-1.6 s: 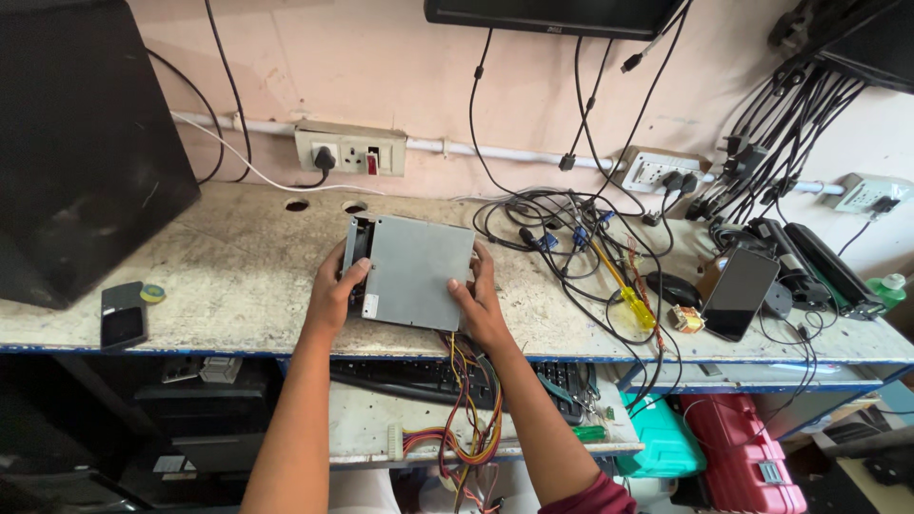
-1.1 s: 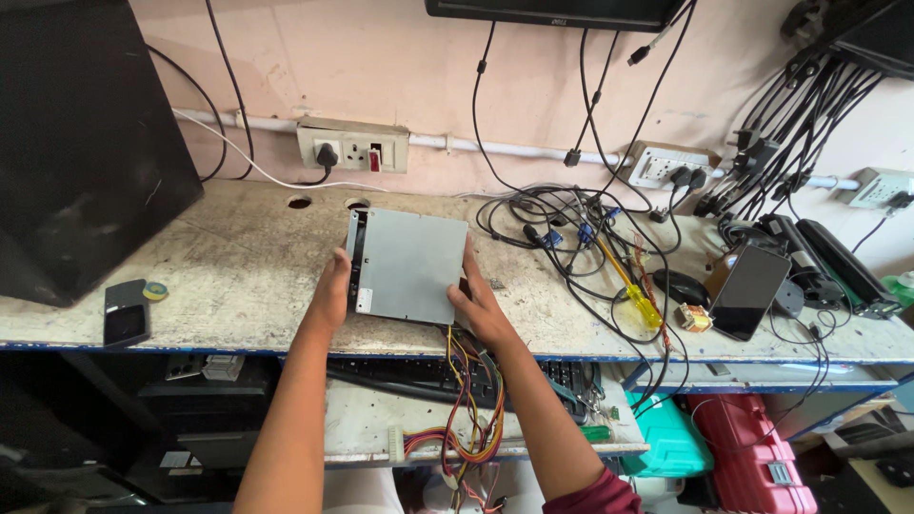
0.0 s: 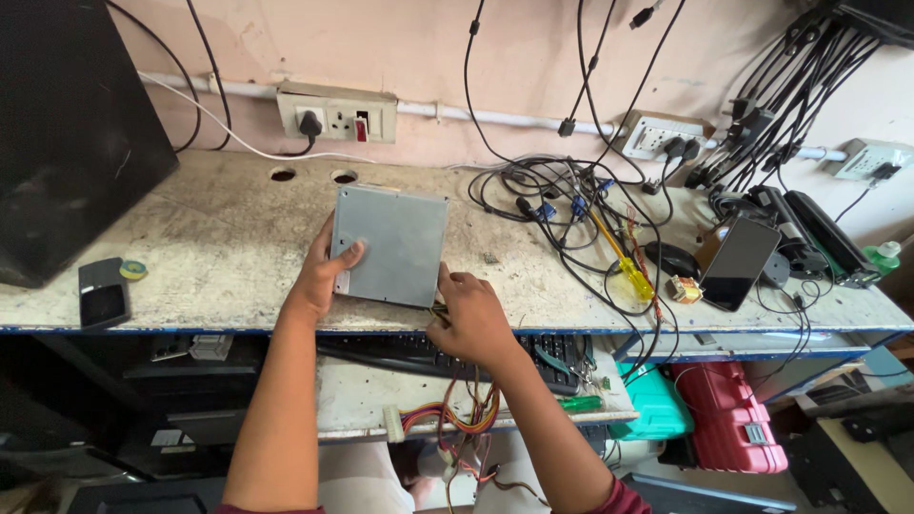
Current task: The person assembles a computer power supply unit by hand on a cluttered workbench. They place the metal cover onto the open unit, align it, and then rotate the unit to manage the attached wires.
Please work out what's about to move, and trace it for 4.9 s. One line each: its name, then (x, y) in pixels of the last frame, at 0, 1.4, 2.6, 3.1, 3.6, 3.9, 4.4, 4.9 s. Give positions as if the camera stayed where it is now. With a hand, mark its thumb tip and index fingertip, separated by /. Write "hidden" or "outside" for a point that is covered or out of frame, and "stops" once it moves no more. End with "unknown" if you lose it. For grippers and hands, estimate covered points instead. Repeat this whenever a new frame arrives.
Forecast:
grey metal power supply unit with coloured wires: (390, 247) (396, 240) (406, 231) (414, 234) (399, 235) (407, 234) (409, 242) (406, 244)
left hand: (362, 245)/(354, 208) (357, 225)/(353, 204) (391, 245)/(362, 212) (408, 283)/(394, 229) (422, 309)/(435, 283) (429, 315)/(426, 286) (438, 327)/(434, 298) (427, 323)/(421, 297)
right hand: (434, 326)/(441, 266) (429, 292)/(441, 266) (433, 326)/(421, 283) (471, 270)/(468, 215) (436, 290)/(470, 209) (430, 290)/(448, 220) (424, 282)/(446, 225) (419, 286)/(446, 226)

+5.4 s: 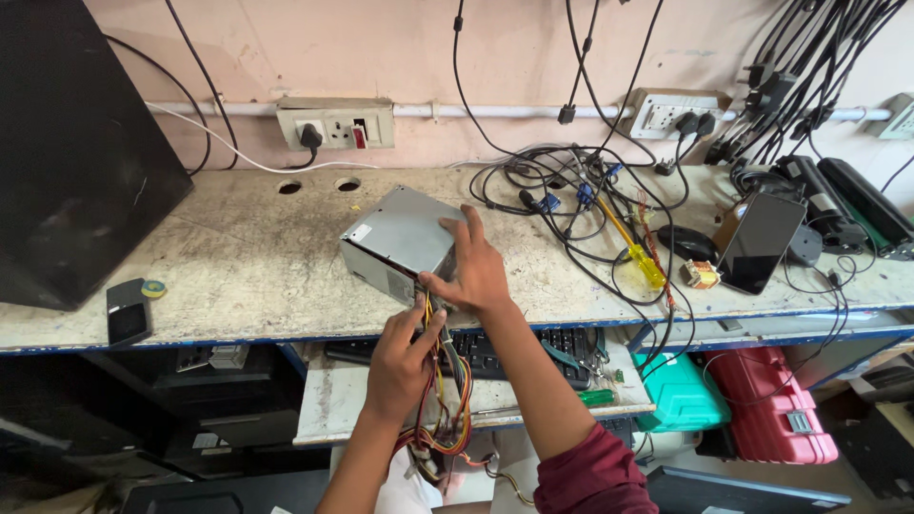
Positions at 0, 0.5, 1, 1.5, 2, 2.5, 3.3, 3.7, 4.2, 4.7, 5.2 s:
left hand: (427, 347)/(441, 312) (442, 337)/(433, 314) (437, 340)/(427, 321) (405, 324)/(398, 313) (381, 281)/(331, 204) (389, 286)/(334, 211) (397, 308)/(351, 218) (394, 306)/(344, 217) (394, 300)/(341, 219) (407, 285)/(347, 226) (424, 256)/(356, 217)
right hand: (418, 274)/(446, 218) (416, 274)/(442, 218) (419, 271)/(442, 215) (414, 271)/(451, 206) (418, 266)/(455, 208) (415, 263)/(462, 222) (402, 321)/(439, 270) (440, 306)/(413, 287) (426, 303)/(426, 273) (429, 286)/(428, 293) (421, 303)/(429, 273)

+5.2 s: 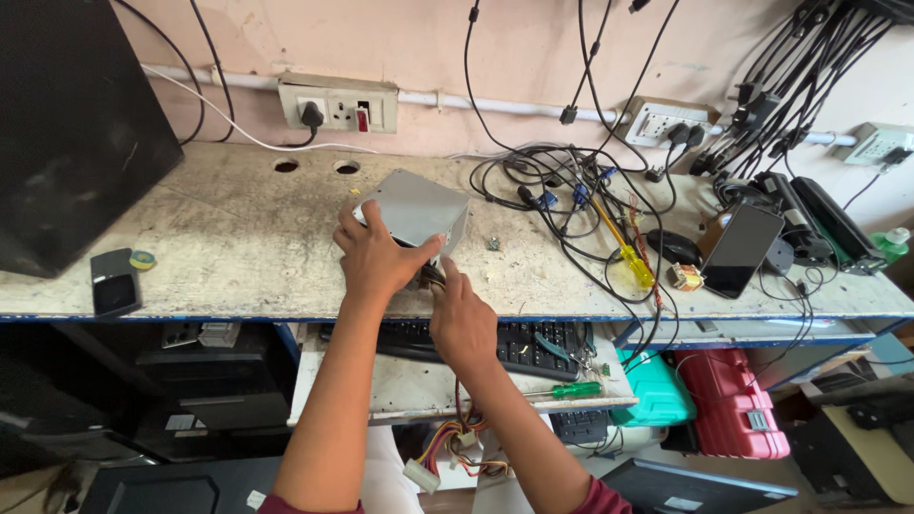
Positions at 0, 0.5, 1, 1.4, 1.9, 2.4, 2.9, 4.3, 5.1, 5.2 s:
grey metal power supply unit with coloured wires: (414, 220) (416, 217) (415, 222) (415, 219) (415, 218) (418, 222) (418, 221) (421, 222) (427, 229) (432, 230)
left hand: (439, 247)/(373, 205) (439, 246)/(386, 206) (440, 249)/(384, 207) (435, 246)/(383, 206) (432, 244)/(380, 206) (435, 249)/(383, 210) (436, 248)/(381, 209) (438, 249)/(383, 210) (429, 303)/(402, 222) (430, 297)/(398, 218)
right hand: (434, 292)/(444, 264) (467, 290)/(437, 264) (454, 284)/(444, 266) (452, 266)/(456, 258) (438, 258)/(451, 262) (433, 273)/(447, 270) (440, 280)/(440, 269) (440, 295)/(482, 199) (445, 279)/(475, 194) (448, 269)/(477, 188)

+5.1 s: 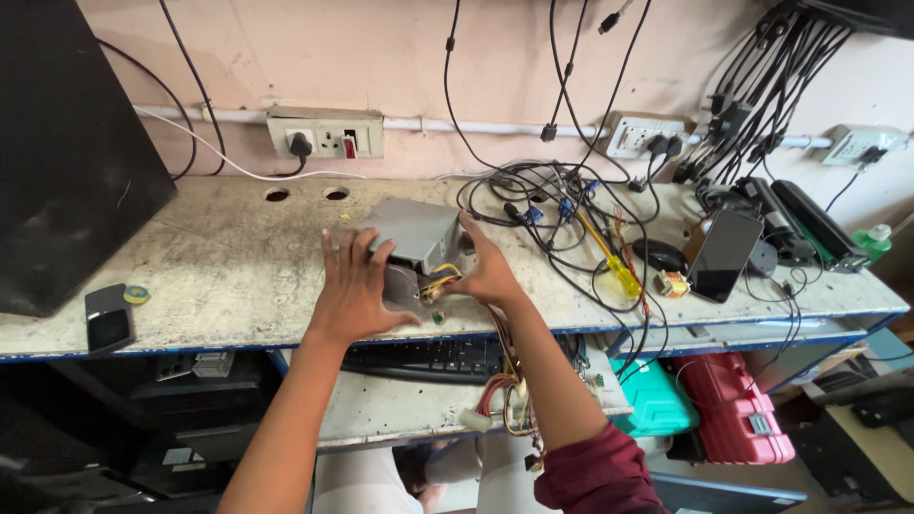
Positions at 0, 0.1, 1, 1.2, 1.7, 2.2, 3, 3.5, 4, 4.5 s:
grey metal power supply unit with coloured wires: (414, 247) (419, 247) (411, 245) (416, 247) (415, 249) (411, 262) (407, 262) (411, 261) stops
left hand: (420, 320)/(387, 241) (420, 314)/(383, 238) (367, 272)/(355, 211) (374, 272)/(357, 214) (380, 281)/(358, 224) (379, 284)/(352, 229) (371, 273)/(351, 225) (378, 285)/(358, 224) (379, 282)/(365, 224) (373, 261)/(364, 220)
right hand: (435, 295)/(460, 210) (437, 285)/(462, 204) (446, 248)/(452, 198) (457, 243)/(452, 204) (437, 253)/(443, 193) (389, 279)/(374, 206) (388, 279)/(368, 210) stops

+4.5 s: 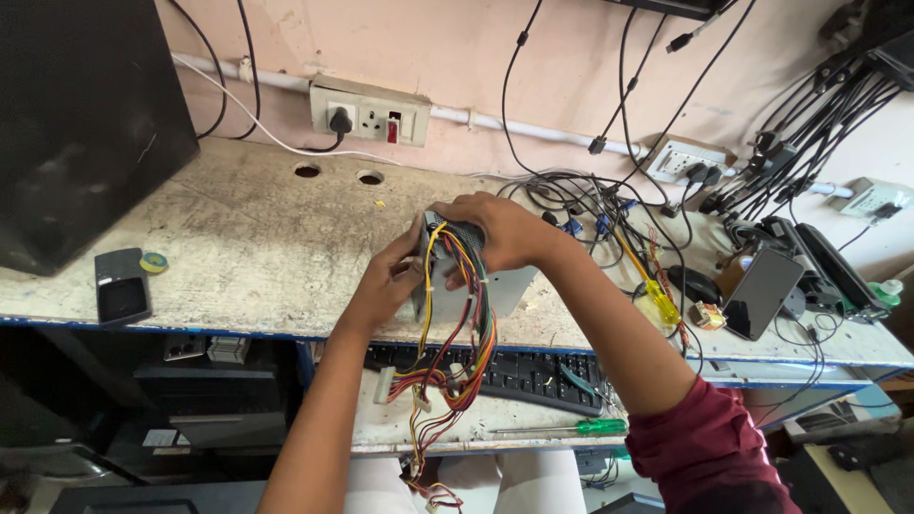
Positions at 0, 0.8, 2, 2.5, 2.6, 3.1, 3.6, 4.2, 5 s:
left hand: (426, 261)/(420, 216) (444, 290)/(416, 219) (443, 294)/(417, 220) (440, 290)/(417, 218) (441, 291)/(417, 213) (443, 295)/(421, 213) (443, 287)/(416, 218) (453, 294)/(420, 223) (449, 297)/(419, 225)
right hand: (453, 291)/(431, 210) (454, 212)/(438, 198) (452, 227)/(460, 217) (436, 208)/(443, 208) (434, 214)/(438, 216) (430, 228)/(450, 234) (426, 231)/(438, 231) (442, 211)/(452, 231) (392, 146)/(410, 133)

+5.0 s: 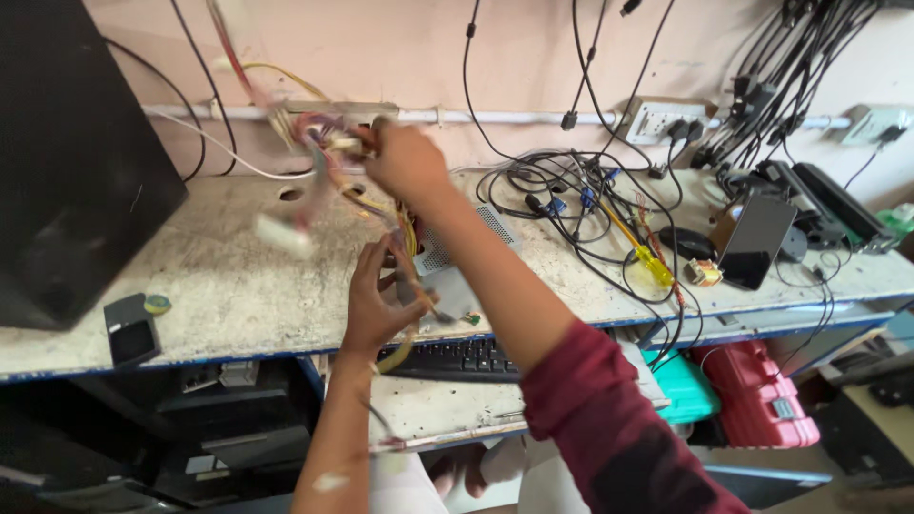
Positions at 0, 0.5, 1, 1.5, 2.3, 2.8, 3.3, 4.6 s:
grey metal power supply unit with coloured wires: (451, 268) (452, 279) (448, 267) (446, 245) (445, 248) (440, 246) (452, 247) (446, 256)
left hand: (437, 300)/(399, 234) (444, 301)/(406, 239) (404, 260)/(399, 230) (399, 237)/(410, 230) (421, 254)/(402, 214) (430, 272)/(407, 225) (422, 262)/(398, 210) (456, 303)/(394, 210)
right hand: (365, 163)/(380, 148) (379, 133)/(385, 135) (491, 309)/(503, 228) (481, 293)/(486, 243) (489, 293)/(496, 236) (477, 314)/(506, 226) (477, 299)/(505, 235) (437, 225)/(447, 186)

